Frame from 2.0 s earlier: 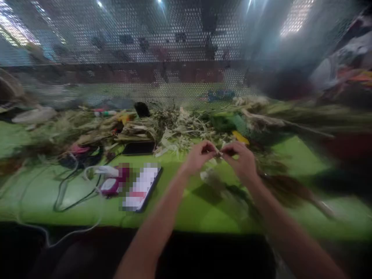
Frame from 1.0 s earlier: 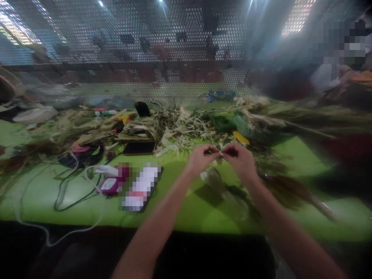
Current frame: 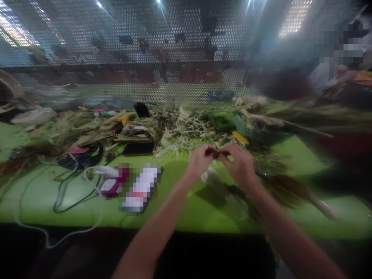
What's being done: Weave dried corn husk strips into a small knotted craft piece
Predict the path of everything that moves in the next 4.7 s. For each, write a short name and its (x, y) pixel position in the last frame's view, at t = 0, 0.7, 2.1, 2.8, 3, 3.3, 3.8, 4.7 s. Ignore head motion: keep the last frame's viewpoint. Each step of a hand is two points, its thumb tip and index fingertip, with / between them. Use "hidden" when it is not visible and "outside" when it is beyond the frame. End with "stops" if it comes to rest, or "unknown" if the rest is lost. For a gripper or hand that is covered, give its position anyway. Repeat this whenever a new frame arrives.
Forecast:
left hand: (216, 154)/(216, 152) (216, 154)/(217, 152) (217, 151)/(218, 149) (219, 153)/(219, 150) (219, 153)/(219, 150) (217, 152)/(220, 151) (217, 150)/(215, 149) (216, 145)/(212, 146)
right hand: (223, 154)/(220, 155) (221, 154)/(221, 152) (221, 152)/(223, 151) (223, 152)/(223, 151) (223, 152)/(222, 151) (222, 152)/(223, 151) (225, 150)/(226, 149) (219, 150)/(223, 156)

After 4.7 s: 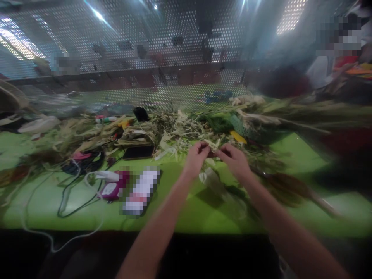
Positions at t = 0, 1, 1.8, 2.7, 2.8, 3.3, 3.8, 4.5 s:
knotted corn husk craft piece: (213, 150) (219, 153) (224, 157) (216, 152) stops
left hand: (213, 146)/(210, 147) (217, 149)/(215, 157) (224, 162)/(223, 167) (213, 151)/(214, 152) (212, 152)/(214, 153) (214, 151)/(214, 152) (220, 154)/(216, 159) (217, 152)/(217, 151)
right hand: (216, 151)/(221, 157) (224, 147)/(227, 151) (222, 149)/(226, 152) (221, 149)/(224, 154) (222, 149)/(225, 154) (219, 151)/(220, 151) stops

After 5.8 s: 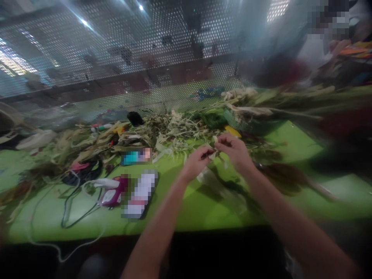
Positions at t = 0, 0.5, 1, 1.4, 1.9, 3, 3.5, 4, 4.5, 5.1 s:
knotted corn husk craft piece: (214, 151) (209, 148) (209, 146) (208, 146) (210, 146) (211, 147) (208, 148) (215, 147) stops
left hand: (213, 158)/(215, 154) (208, 153)/(210, 151) (210, 150)/(209, 148) (212, 152)/(211, 148) (214, 149)/(211, 148) (213, 148)/(211, 147) (208, 148)/(210, 148) (209, 149)/(208, 151) (207, 146)/(209, 152) (212, 150)/(213, 149)
right hand: (216, 144)/(218, 144) (212, 147)/(215, 151) (215, 146)/(215, 145) (212, 149)/(210, 147) (215, 147)/(212, 146) (215, 145)/(218, 148) (209, 147)/(214, 148) (224, 138)/(228, 139) (219, 141)/(223, 142) (217, 143)/(222, 144)

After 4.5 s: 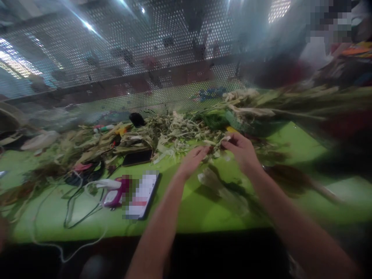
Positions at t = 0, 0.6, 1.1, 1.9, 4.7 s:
left hand: (209, 148)/(210, 153) (214, 151)/(215, 151) (217, 155)/(215, 154) (214, 161)/(214, 158) (181, 140)/(189, 145)

